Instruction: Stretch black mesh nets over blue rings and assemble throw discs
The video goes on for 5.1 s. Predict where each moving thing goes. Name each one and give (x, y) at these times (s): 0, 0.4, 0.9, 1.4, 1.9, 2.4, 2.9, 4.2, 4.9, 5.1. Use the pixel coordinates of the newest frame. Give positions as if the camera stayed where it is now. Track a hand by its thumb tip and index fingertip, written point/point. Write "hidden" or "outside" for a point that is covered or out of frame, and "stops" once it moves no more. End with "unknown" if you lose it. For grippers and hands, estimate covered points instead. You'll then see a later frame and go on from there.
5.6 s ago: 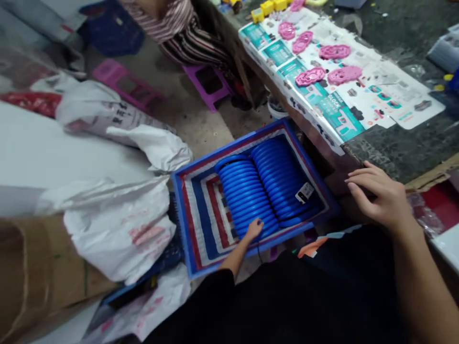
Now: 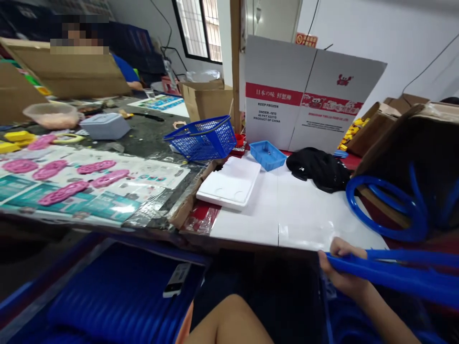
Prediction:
blue plastic ring: (402, 271) (310, 195) (298, 221) (291, 215) stops
black mesh net with Throw Ball logo: hidden hidden hidden hidden hidden hidden hidden (291, 181) (297, 203) (296, 201)
right hand: (319, 255)/(339, 264) (332, 237)/(320, 205) (320, 279)/(320, 294) (330, 173)/(329, 175) (356, 171)/(352, 172) (345, 173)/(342, 175) (339, 174)/(336, 177) (290, 206)/(288, 177) (313, 178)/(300, 183) (307, 182)/(304, 182)

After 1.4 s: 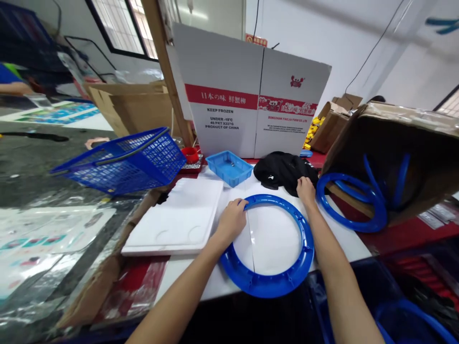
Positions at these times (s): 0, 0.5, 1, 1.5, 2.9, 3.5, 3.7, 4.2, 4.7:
black mesh net with Throw Ball logo: hidden hidden hidden hidden (260, 202) (271, 226) (270, 223) (269, 221) (265, 237)
left hand: (244, 210)/(249, 202) (243, 210)/(248, 203) (266, 201)/(265, 194) (303, 187)/(300, 182) (262, 205)/(266, 193) (272, 210)/(270, 197) (270, 211)/(268, 203) (266, 207)/(267, 203) (255, 225)/(263, 223)
right hand: (301, 178)/(300, 179) (325, 172)/(321, 173) (315, 176)/(312, 178) (309, 178)/(307, 180) (264, 233)/(256, 196) (284, 192)/(272, 199) (278, 198)/(275, 197) (279, 208)/(275, 203) (294, 199)/(294, 199)

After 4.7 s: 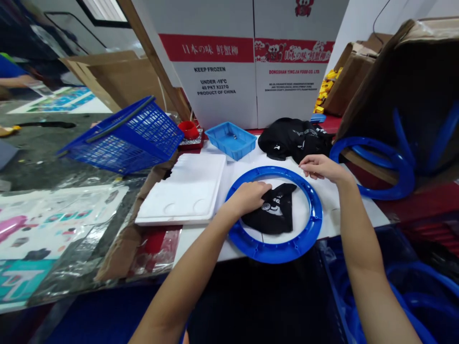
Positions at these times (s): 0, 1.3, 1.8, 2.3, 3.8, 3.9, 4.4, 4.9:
blue plastic ring: (273, 213) (272, 212) (272, 214) (281, 213) (277, 218) (277, 221) (274, 225) (276, 225)
black mesh net with Throw Ball logo: (271, 209) (276, 208) (275, 206) (278, 212) (276, 213) (276, 214) (272, 219) (273, 218)
left hand: (260, 198)/(269, 196) (288, 224)/(292, 202) (275, 211)/(282, 196) (275, 224)/(290, 211) (277, 229)/(282, 192) (274, 230)/(283, 193) (276, 227)/(282, 196) (265, 192)/(263, 190)
right hand: (301, 169)/(301, 170) (298, 187)/(290, 171) (291, 185)/(285, 169) (296, 183)/(288, 172) (293, 186)/(287, 177) (293, 190)/(289, 179) (296, 192)/(298, 187) (278, 187)/(276, 186)

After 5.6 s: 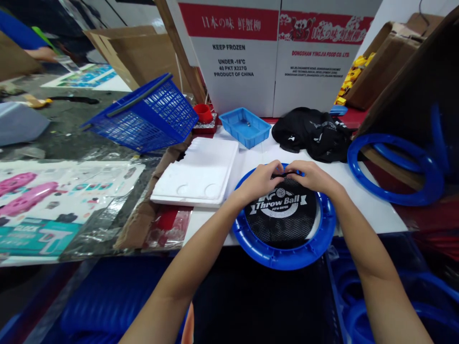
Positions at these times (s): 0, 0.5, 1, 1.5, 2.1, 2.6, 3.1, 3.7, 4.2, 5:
left hand: (281, 178)/(283, 175) (273, 175)/(281, 175) (281, 172)/(284, 173) (280, 171)/(283, 170) (278, 173)/(281, 170) (277, 172)/(280, 170) (277, 172)/(281, 170) (273, 175)/(280, 171) (274, 176)/(282, 171) (271, 173)/(280, 172)

